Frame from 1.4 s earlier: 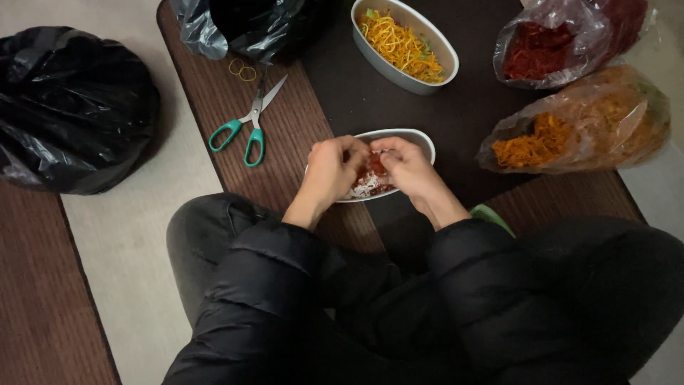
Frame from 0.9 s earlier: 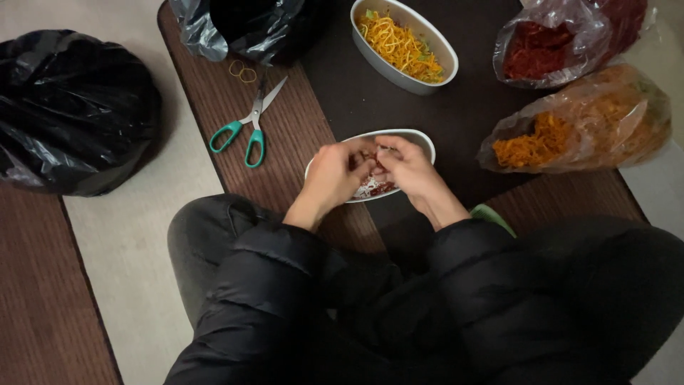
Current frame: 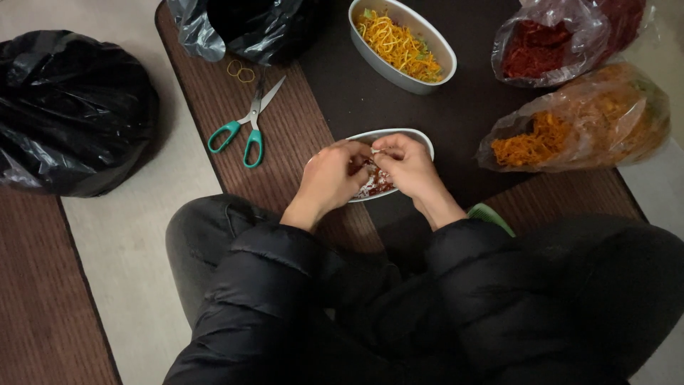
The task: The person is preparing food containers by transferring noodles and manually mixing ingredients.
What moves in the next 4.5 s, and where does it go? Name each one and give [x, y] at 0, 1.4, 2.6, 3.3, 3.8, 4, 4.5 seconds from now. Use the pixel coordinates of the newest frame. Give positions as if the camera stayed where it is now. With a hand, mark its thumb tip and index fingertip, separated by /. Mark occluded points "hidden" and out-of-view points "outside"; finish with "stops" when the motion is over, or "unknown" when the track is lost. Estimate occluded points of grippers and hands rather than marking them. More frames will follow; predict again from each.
left hand: [368, 172]/[370, 157] [369, 164]/[372, 154] [369, 160]/[363, 172] [363, 166]/[360, 172] [369, 165]/[371, 158] [367, 161]/[368, 158] [369, 157]/[372, 157]
right hand: [375, 158]/[375, 145] [376, 153]/[373, 158] [377, 162]/[375, 150] [380, 158]/[371, 148] [380, 158]/[376, 141] [373, 155]/[369, 144] [387, 144]/[379, 145]

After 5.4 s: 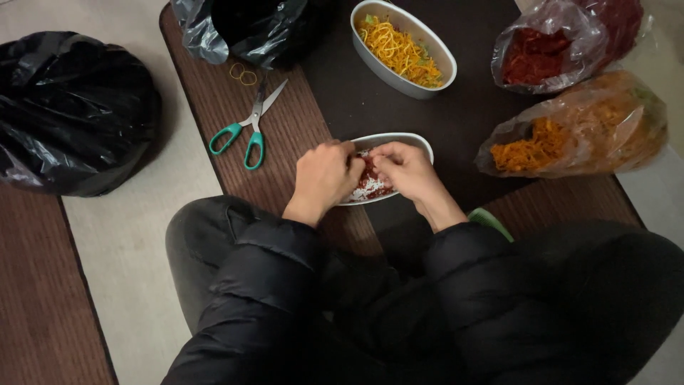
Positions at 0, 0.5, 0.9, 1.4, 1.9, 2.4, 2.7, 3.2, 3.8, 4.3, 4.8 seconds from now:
left hand: [355, 161]/[352, 162] [359, 160]/[353, 176] [360, 155]/[365, 153] [359, 157]/[360, 163] [363, 166]/[361, 168] [354, 181]/[358, 177] [365, 183]/[367, 173] [350, 173]/[356, 169] [346, 167]/[351, 166] [359, 171]/[360, 171] [354, 164]/[348, 174]
right hand: [376, 160]/[373, 155] [380, 162]/[377, 152] [375, 159]/[376, 152] [375, 163]/[374, 149] [384, 160]/[375, 148] [371, 180]/[369, 156] [367, 180]/[369, 160] [367, 176]/[363, 166] [371, 170]/[366, 160] [368, 174]/[364, 157] [381, 170]/[373, 157]

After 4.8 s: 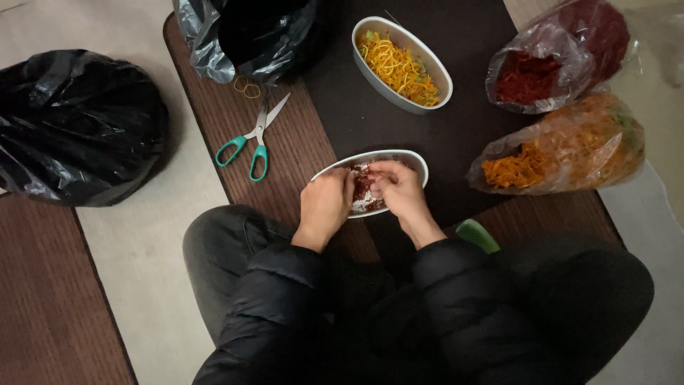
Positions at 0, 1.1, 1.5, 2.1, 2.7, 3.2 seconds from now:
left hand: [352, 176]/[347, 184] [358, 179]/[361, 175] [362, 183]/[362, 186] [363, 183]/[365, 175] [372, 190]/[384, 180] [369, 182]/[362, 191]
right hand: [377, 179]/[371, 166] [365, 177]/[364, 178] [383, 166]/[375, 171] [375, 176]/[363, 173] [403, 154]/[382, 160] [387, 165]/[389, 177]

